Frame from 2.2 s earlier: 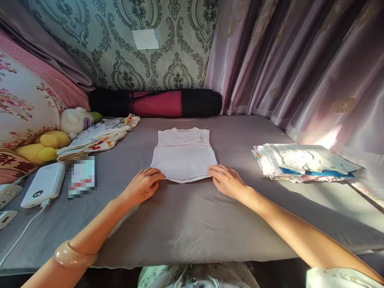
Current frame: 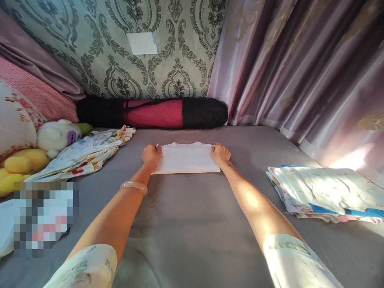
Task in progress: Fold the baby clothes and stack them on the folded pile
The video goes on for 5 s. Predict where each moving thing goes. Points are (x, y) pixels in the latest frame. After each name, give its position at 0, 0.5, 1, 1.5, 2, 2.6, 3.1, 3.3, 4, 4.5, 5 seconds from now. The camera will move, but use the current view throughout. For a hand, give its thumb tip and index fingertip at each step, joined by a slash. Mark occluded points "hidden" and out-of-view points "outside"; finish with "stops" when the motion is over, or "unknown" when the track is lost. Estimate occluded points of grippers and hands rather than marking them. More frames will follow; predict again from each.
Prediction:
left hand: (160, 146)/(158, 150) (161, 145)/(156, 145) (180, 156)/(181, 149) (179, 156)/(174, 148) (169, 156)/(163, 150) (170, 152)/(164, 147) (171, 153)/(165, 149) (171, 153)/(165, 149) (174, 154)/(169, 150) (183, 156)/(178, 150) (183, 157)/(179, 150)
right hand: (214, 147)/(216, 147) (214, 144)/(216, 145) (184, 157)/(182, 149) (189, 155)/(190, 148) (203, 155)/(206, 148) (201, 151)/(205, 145) (199, 152)/(204, 147) (199, 152)/(204, 147) (195, 154)/(198, 148) (191, 154)/(193, 148) (191, 155)/(192, 147)

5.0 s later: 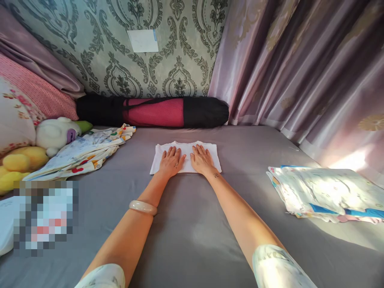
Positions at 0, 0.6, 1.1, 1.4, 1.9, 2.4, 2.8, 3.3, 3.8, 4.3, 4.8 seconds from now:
left hand: (184, 156)/(180, 149) (187, 159)/(186, 152) (177, 153)/(177, 147) (166, 154)/(167, 150) (160, 149)/(162, 145) (153, 149)/(157, 145) (150, 149)/(155, 144) (149, 149)/(154, 144) (148, 150)/(154, 144) (145, 149)/(151, 143) (165, 151)/(171, 145)
right hand: (192, 154)/(193, 147) (190, 155)/(190, 148) (183, 152)/(184, 143) (180, 154)/(183, 146) (172, 151)/(175, 143) (170, 151)/(173, 145) (164, 150)/(170, 144) (161, 150)/(166, 144) unknown

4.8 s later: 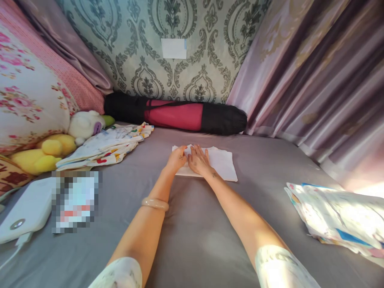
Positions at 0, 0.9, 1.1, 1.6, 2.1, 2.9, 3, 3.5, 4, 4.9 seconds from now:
left hand: (182, 154)/(187, 148) (188, 157)/(191, 154) (189, 157)/(190, 155) (189, 157)/(190, 154) (188, 157)/(190, 154) (190, 155)/(186, 151) (193, 157)/(188, 151) (199, 159)/(194, 153) (200, 161)/(196, 154) (190, 153)/(188, 153)
right hand: (190, 156)/(190, 147) (203, 158)/(205, 150) (206, 158)/(207, 152) (210, 158)/(211, 151) (217, 158)/(221, 153) (217, 157)/(221, 151) (214, 158)/(217, 152) (209, 159)/(212, 151) (208, 159)/(209, 152) (211, 153)/(212, 148)

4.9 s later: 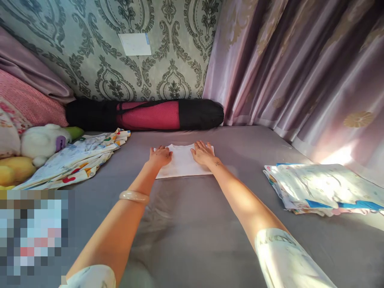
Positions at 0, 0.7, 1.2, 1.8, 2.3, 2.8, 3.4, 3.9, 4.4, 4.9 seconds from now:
white baby shirt: (183, 161) (184, 161) (184, 161) (183, 160) (185, 150) (187, 180) (187, 188) (186, 185) stops
right hand: (192, 149)/(193, 144) (199, 149)/(192, 145) (202, 150)/(199, 146) (203, 149)/(200, 145) (212, 138)/(209, 133) (225, 177)/(213, 177) (232, 196)/(212, 193) (190, 181)/(187, 167) (190, 183)/(186, 170) (189, 176)/(186, 165)

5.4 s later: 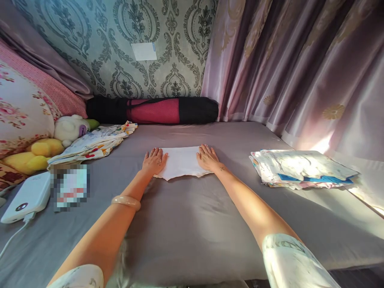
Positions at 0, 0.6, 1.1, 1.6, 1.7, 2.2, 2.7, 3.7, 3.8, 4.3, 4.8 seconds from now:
left hand: (167, 155)/(163, 151) (180, 163)/(178, 155) (175, 160)/(173, 154) (180, 155)/(180, 149) (182, 156)/(182, 150) (182, 158)/(181, 152) (182, 156)/(182, 150) (168, 154)/(164, 151) (167, 154)/(164, 151) (163, 159)/(160, 154) (161, 162)/(161, 156)
right hand: (198, 154)/(200, 148) (190, 159)/(190, 151) (191, 156)/(191, 149) (187, 155)/(187, 148) (186, 156)/(185, 148) (186, 157)/(185, 150) (184, 156)/(182, 149) (198, 153)/(199, 148) (197, 153)/(199, 148) (199, 156)/(201, 149) (196, 154)/(198, 148)

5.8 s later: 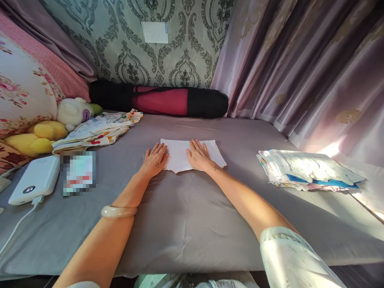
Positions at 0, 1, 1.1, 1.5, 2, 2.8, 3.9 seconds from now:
left hand: (167, 155)/(168, 147) (151, 151)/(154, 142) (150, 150)/(154, 142) (149, 151)/(153, 142) (150, 144)/(151, 141) (171, 155)/(171, 149) (178, 157)/(175, 148)
right hand: (188, 151)/(190, 143) (170, 151)/(173, 144) (168, 150)/(170, 143) (163, 151)/(166, 143) (155, 150)/(158, 143) (184, 154)/(184, 145) (202, 148)/(203, 142)

